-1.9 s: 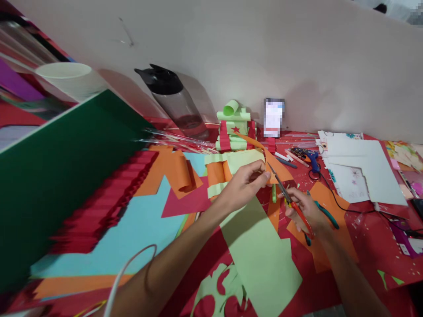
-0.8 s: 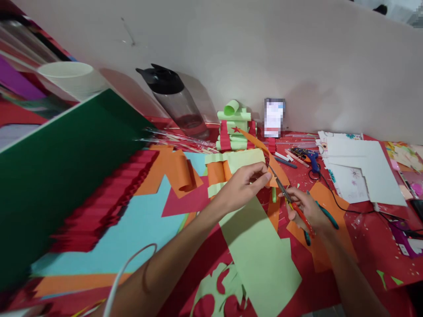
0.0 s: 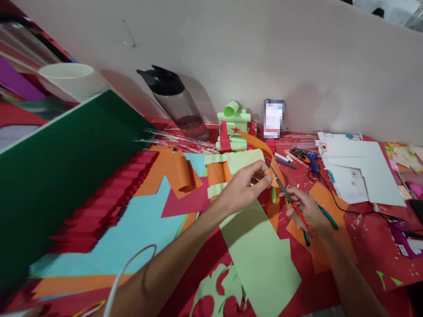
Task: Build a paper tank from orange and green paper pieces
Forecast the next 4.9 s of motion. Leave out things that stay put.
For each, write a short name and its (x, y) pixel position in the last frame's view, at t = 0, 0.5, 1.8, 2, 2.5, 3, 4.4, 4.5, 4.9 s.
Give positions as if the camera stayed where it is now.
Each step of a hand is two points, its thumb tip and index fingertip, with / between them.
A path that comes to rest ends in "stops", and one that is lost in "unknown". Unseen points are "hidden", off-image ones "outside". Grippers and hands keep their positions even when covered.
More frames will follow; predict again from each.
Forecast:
scissors with red and yellow handles: (290, 200) (291, 201) (308, 209) (312, 210) (327, 187) (314, 193) (324, 199) (315, 209) (304, 210)
orange paper sheet: (272, 160) (270, 153) (279, 179) (279, 181) (276, 235) (282, 234) (287, 214) (285, 213) (280, 212)
left hand: (274, 176)/(266, 181) (274, 172)/(267, 177) (276, 168)/(267, 174) (275, 168)/(268, 173) (293, 191)/(283, 189) (281, 183)/(275, 181) (278, 178)/(273, 178) (278, 178)/(271, 175) (277, 174)/(268, 172)
right hand: (280, 212)/(278, 200) (285, 215)/(279, 203) (330, 219)/(290, 206) (338, 224)/(294, 206) (322, 202)/(312, 181) (299, 213)/(302, 197) (342, 212)/(309, 194) (338, 222)/(303, 212) (305, 216)/(292, 213)

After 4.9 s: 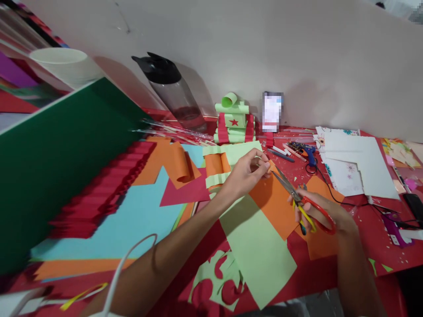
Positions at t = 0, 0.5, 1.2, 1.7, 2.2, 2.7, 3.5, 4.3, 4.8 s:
scissors with red and yellow handles: (299, 200) (289, 195) (288, 193) stops
orange paper sheet: (276, 201) (273, 201) (273, 199) (273, 199) (272, 198) (272, 197) (273, 196) (273, 196) (291, 177)
right hand: (301, 204)/(288, 203) (280, 200)/(276, 195) (279, 197)/(277, 193) (279, 198)/(278, 193) (278, 200)/(279, 193) stops

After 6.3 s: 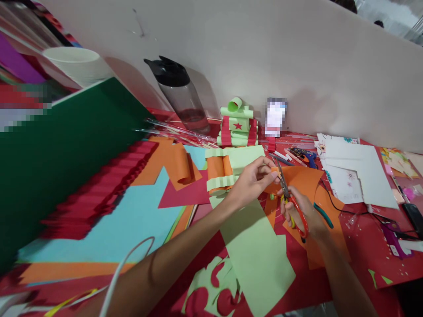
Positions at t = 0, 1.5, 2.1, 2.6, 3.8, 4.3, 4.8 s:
scissors with red and yellow handles: (288, 195) (317, 178) (342, 189) (297, 185) (301, 185) (285, 195) (285, 195)
small orange paper cutout: hidden hidden hidden (282, 191) (278, 172) (273, 166) (274, 168)
left hand: (282, 173)/(275, 171) (261, 194)/(260, 198) (266, 194)/(264, 199) (285, 190)/(281, 183) (283, 174)/(274, 181) (278, 167)/(268, 175) (278, 169)/(269, 176)
right hand: (279, 203)/(276, 196) (313, 183)/(314, 177) (334, 188)/(333, 188) (281, 195)/(289, 184) (294, 189)/(293, 182) (275, 202)/(277, 194) unknown

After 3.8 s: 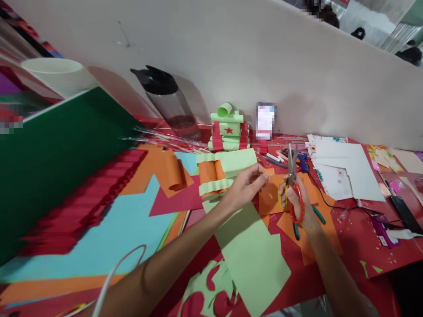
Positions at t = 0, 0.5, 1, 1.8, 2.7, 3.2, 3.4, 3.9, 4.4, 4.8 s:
scissors with red and yellow handles: (291, 184) (277, 195) stops
left hand: (273, 174)/(265, 182) (267, 168)/(258, 176) stops
right hand: (284, 188)/(284, 181) (267, 201)/(269, 194) unknown

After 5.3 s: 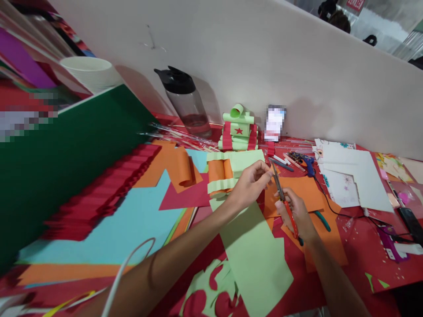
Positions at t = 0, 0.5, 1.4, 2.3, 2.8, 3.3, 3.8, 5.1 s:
scissors with red and yellow handles: (283, 197) (283, 197) (283, 197) (283, 197) (286, 196) (281, 200) (279, 202) (275, 213)
small orange paper cutout: (272, 170) (271, 170) (272, 172) (272, 173) (267, 167) (266, 162) (268, 170) hidden
left hand: (276, 171)/(268, 177) (278, 174)/(268, 180) (278, 172)/(269, 184) (277, 174)/(269, 186) (275, 169)/(267, 180) (270, 164)/(264, 170) (273, 171)/(265, 173) (247, 195)/(247, 205)
right hand: (274, 202)/(274, 199) (275, 202)/(276, 199) (275, 202)/(275, 198) (275, 203)/(275, 200) (280, 197)/(277, 198) (286, 206)/(268, 213) (283, 204)/(267, 208) (265, 224)/(272, 215)

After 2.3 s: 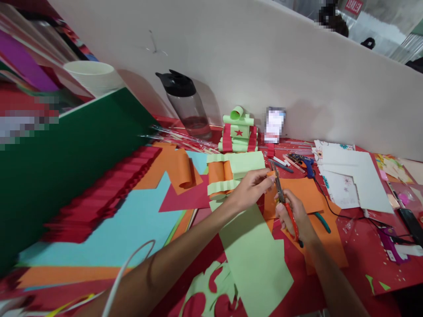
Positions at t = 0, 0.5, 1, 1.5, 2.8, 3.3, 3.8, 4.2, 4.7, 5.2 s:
scissors with red and yellow handles: (282, 198) (286, 197) (281, 202) (279, 204) (275, 215) (276, 206) (292, 199) (308, 193) stops
small orange paper cutout: (272, 174) (267, 168) (265, 163) (268, 171) hidden (254, 172) (273, 187) (287, 198) (287, 196) (289, 195)
left hand: (277, 176)/(269, 188) (274, 171)/(267, 181) (270, 166)/(264, 171) (273, 172)/(265, 175) (247, 196)/(247, 206) (251, 174)/(251, 176) (266, 158)/(268, 159) (291, 204)/(276, 196) (293, 197)/(282, 198) (292, 193)/(284, 197)
right hand: (275, 204)/(275, 201) (280, 198)/(277, 200) (285, 207)/(268, 215) (283, 206)/(267, 209) (265, 225)/(271, 217) (269, 218)/(274, 206) unknown

